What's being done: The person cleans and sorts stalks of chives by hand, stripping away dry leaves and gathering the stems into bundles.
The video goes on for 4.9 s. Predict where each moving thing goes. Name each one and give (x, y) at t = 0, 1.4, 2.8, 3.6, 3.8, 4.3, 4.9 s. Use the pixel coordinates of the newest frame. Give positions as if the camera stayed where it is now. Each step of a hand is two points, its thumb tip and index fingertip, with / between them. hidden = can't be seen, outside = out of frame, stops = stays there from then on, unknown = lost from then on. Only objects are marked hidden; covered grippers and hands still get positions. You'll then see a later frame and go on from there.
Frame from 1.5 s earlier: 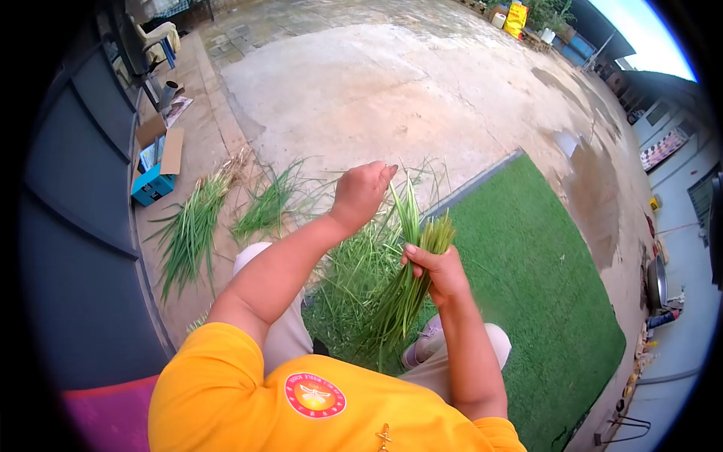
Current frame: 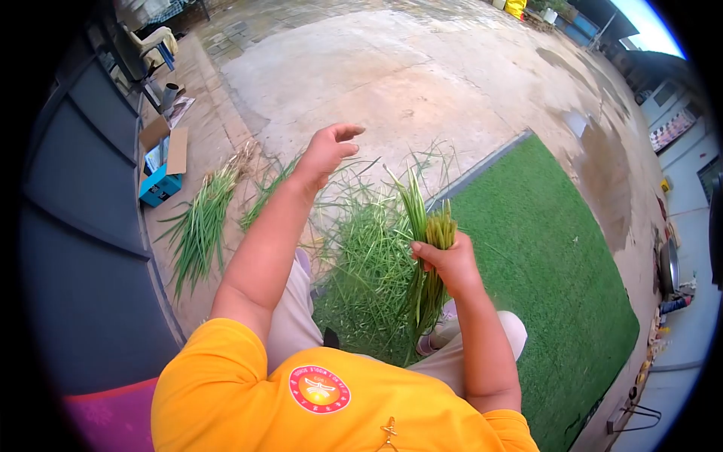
long bunch of trimmed chives: (428, 262) (414, 265) (508, 244) (508, 239) (500, 232) (491, 232) (526, 242)
left hand: (358, 142)/(362, 132) (422, 201)/(430, 212) (393, 217)/(398, 224) (452, 233)/(450, 215) (454, 229)/(452, 212) (440, 227)/(448, 232) (373, 175)/(372, 150)
right hand: (415, 245)/(420, 242) (409, 238)/(410, 228) (584, 232)/(577, 232) (583, 228)/(576, 230) (571, 218)/(565, 219) (561, 210)/(555, 212) (601, 254)/(594, 251)

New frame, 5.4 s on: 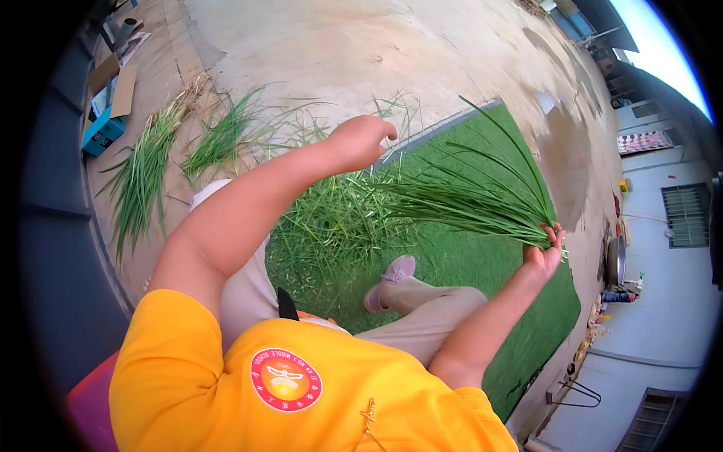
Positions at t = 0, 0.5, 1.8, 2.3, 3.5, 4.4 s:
long bunch of trimmed chives: (477, 207) (460, 206) (480, 236) (480, 230) (466, 224) (480, 217)
left hand: (380, 147)/(391, 135) (389, 166)/(416, 145) (323, 109)/(332, 107) (421, 206)/(428, 193) (368, 102)/(358, 99) (413, 210)/(418, 201)
right hand: (566, 230)/(560, 227) (562, 220)/(556, 219) (578, 252)/(575, 257) (566, 227)/(563, 234) (561, 213)/(558, 224) (569, 225)/(570, 231)

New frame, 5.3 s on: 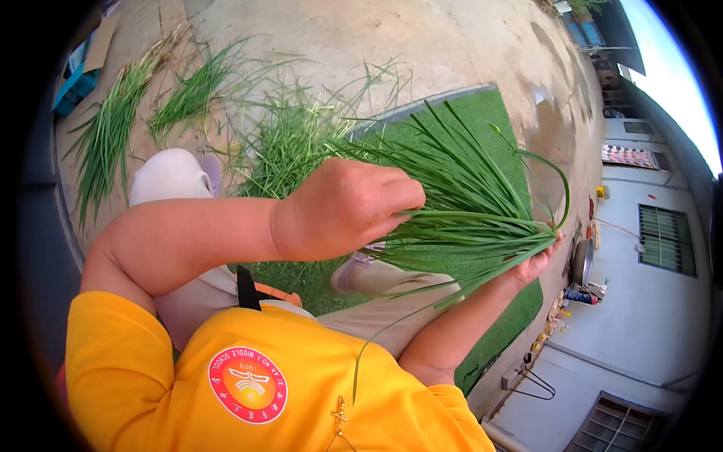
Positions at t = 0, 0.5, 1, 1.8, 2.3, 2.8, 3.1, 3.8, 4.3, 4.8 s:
long bunch of trimmed chives: (465, 211) (467, 217) (466, 221) (462, 233) (458, 212) (457, 210) (455, 207) (390, 188) (307, 101) (287, 100)
left hand: (393, 220)/(408, 206) (399, 233)/(412, 218) (386, 219)/(389, 211) (397, 166)/(410, 159) (423, 228)/(433, 210) (410, 216)/(408, 212) (346, 139)/(320, 130) (414, 183)/(414, 185) outside outside
right hand: (560, 236)/(558, 241) (561, 233)/(558, 241) (563, 233)/(558, 240) (573, 254)/(567, 251) (553, 216)/(546, 215) (546, 207)/(539, 204) (552, 215)/(545, 212) (472, 165)/(450, 143) (465, 172)/(446, 155) (361, 189)/(365, 154)

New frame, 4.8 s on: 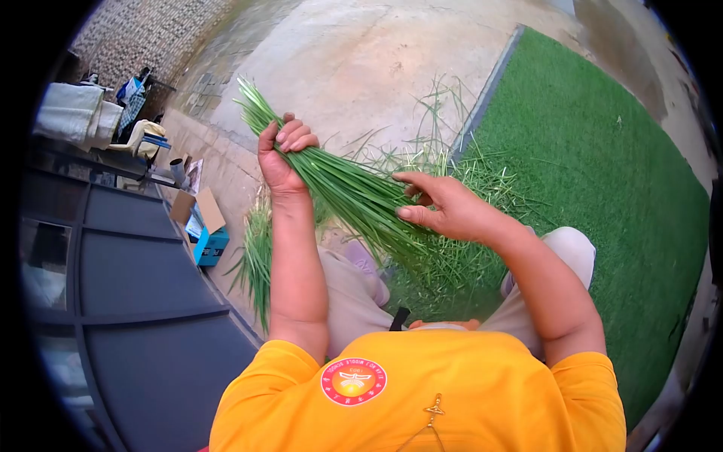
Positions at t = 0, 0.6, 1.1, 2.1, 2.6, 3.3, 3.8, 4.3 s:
long bunch of trimmed chives: (333, 183) (324, 176) (314, 159) (316, 143) (317, 163) (304, 171) (292, 154) (299, 183)
left hand: (275, 124)/(284, 118) (258, 134)/(256, 141) (245, 130)/(244, 144) (251, 131)/(249, 144) (245, 130)/(243, 144) (241, 137)/(238, 151) (240, 152)/(237, 168) (242, 137)/(238, 153)
right hand: (404, 204)/(401, 179) (396, 242)/(411, 242) (460, 185)/(464, 174) (395, 260)/(394, 256) (446, 149)/(450, 139) (377, 233)/(392, 237) (397, 301)/(418, 292) (444, 191)/(448, 184)

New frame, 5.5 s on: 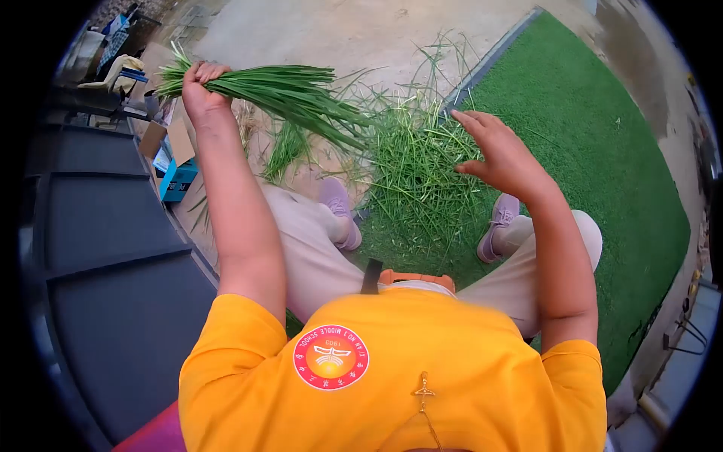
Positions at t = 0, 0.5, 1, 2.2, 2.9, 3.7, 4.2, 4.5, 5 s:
long bunch of trimmed chives: (271, 90) (174, 297) (283, 314) hidden hidden hidden hidden hidden hidden
small bunch of thin chives: (287, 147) (287, 147) (287, 147) (287, 147) (294, 134) (274, 93) (414, 196) (488, 166) (472, 64)
left hand: (197, 61)/(194, 75) (151, 262)/(154, 268) (274, 306)/(266, 312) (276, 222)/(274, 214) (314, 150)/(284, 146) (270, 119)/(266, 112) (381, 190)/(395, 185) (377, 81)/(371, 45) (343, 29)/(347, 32)
right hand: (461, 149)/(463, 133) (458, 143)/(456, 126) (442, 173)/(442, 159) (499, 118)/(497, 119) (471, 118)/(473, 120) (487, 129)/(488, 127) (394, 195)/(395, 155) (486, 148)/(482, 154) (468, 96)/(472, 94)

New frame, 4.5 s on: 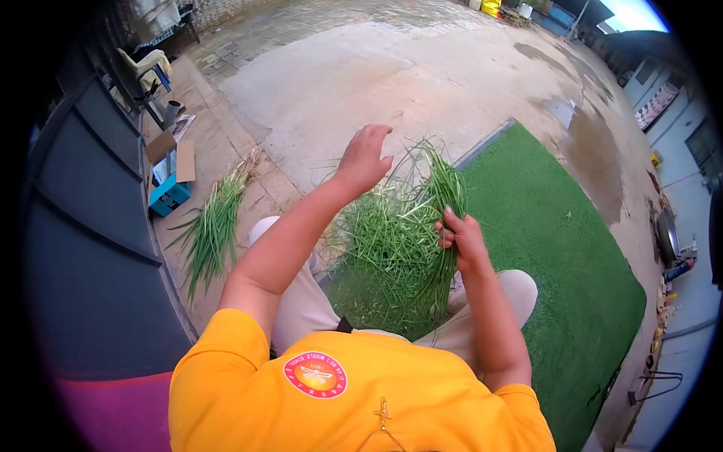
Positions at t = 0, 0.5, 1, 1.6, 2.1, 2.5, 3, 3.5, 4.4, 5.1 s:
small bunch of thin chives: (447, 220) (446, 163) (457, 172) (387, 157) (415, 181) (419, 177) (393, 171) (401, 196) (403, 198) (407, 206)
left hand: (387, 155)/(390, 131) (371, 116)/(370, 119) (363, 113)/(365, 112) (399, 143)/(401, 147) (438, 180)/(437, 178) (440, 172)/(441, 173) (414, 171)/(412, 167) (424, 196)/(423, 199) (420, 199)/(418, 200) (426, 207)/(424, 210)
right hand: (447, 208)/(444, 213) (439, 177)/(442, 176) (459, 181)/(459, 177) (403, 190)/(408, 167) (464, 156)/(465, 157) (468, 166)/(463, 171) (522, 163)/(516, 166) (444, 173)/(450, 164) (458, 176)/(462, 166) (453, 177)/(458, 179)

